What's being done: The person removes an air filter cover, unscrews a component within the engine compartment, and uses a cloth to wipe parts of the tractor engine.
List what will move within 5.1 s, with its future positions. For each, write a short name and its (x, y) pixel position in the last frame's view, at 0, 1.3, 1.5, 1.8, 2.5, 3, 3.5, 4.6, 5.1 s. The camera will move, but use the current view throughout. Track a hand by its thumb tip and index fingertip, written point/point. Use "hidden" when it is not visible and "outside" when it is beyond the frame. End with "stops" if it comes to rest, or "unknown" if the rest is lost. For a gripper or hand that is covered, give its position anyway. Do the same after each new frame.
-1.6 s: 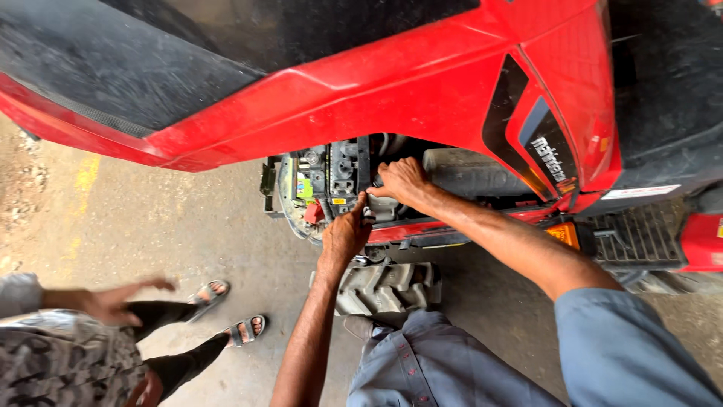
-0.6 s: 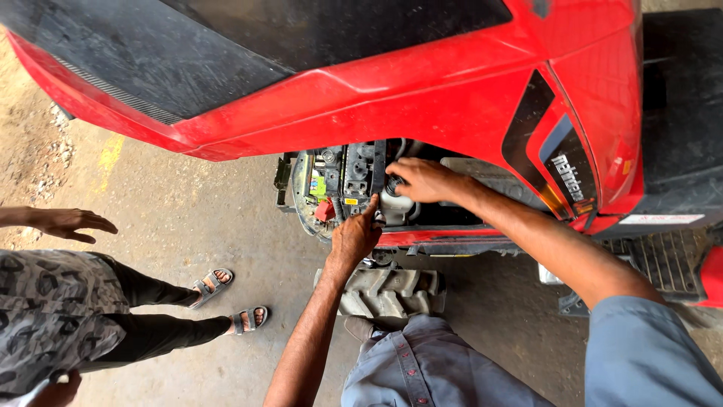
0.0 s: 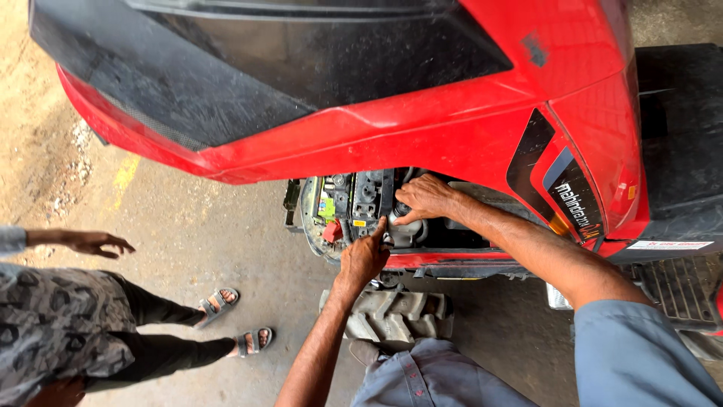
striped white and dark blue cloth: hidden hidden hidden hidden (360, 314) (326, 333) (234, 326) (189, 145) (201, 105)
left hand: (382, 250)/(382, 216) (387, 243)/(379, 215) (394, 238)/(381, 211) (400, 233)/(385, 208) (364, 316)/(353, 299) (326, 329)/(320, 307) (218, 314)/(235, 302) (164, 143)/(169, 149) (179, 87)/(187, 97)
right hand: (397, 226)/(414, 201) (389, 216)/(407, 199) (391, 212)/(407, 195) (397, 209)/(417, 191) (393, 218)/(406, 196) (388, 234)/(410, 217) (292, 297)/(289, 299) (235, 122)/(232, 123) (227, 115)/(234, 114)

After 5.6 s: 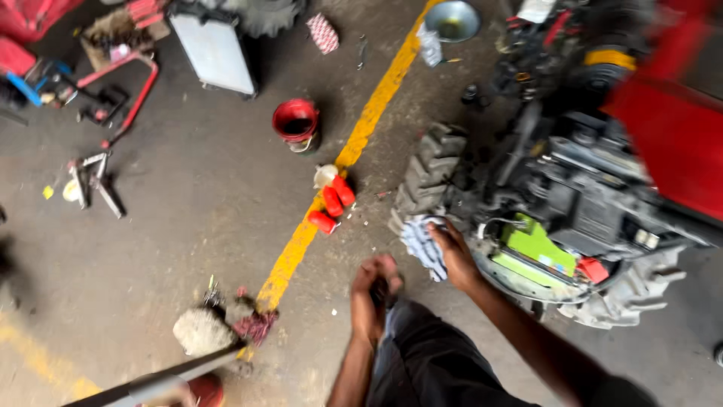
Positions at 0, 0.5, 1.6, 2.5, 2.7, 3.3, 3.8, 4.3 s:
striped white and dark blue cloth: (425, 243) (338, 201) (398, 140) (457, 108) (460, 103) (473, 106) (487, 105) (494, 105)
left hand: (370, 254)/(381, 245) (313, 171)/(327, 162) (412, 109)/(423, 119) (479, 110)/(486, 103) (484, 111)/(492, 104) (487, 94)/(497, 85) (575, 89)/(595, 75) (591, 102)/(606, 95)
right hand: (433, 228)/(426, 221) (339, 200)/(339, 197) (420, 123)/(416, 129) (470, 107)/(467, 110) (474, 103)/(470, 106) (486, 105)/(482, 109) (499, 105)/(493, 110) (506, 107)/(500, 110)

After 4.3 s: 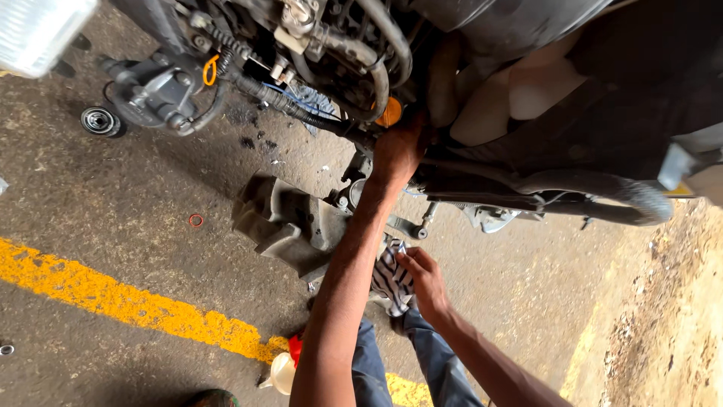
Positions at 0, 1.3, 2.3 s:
striped white and dark blue cloth: (392, 275) (427, 330) (453, 339)
left hand: (431, 130)/(427, 106) (433, 161)/(427, 143) (422, 165)/(412, 148)
right hand: (401, 255)/(398, 262) (440, 314)/(433, 320) (466, 322)/(454, 324)

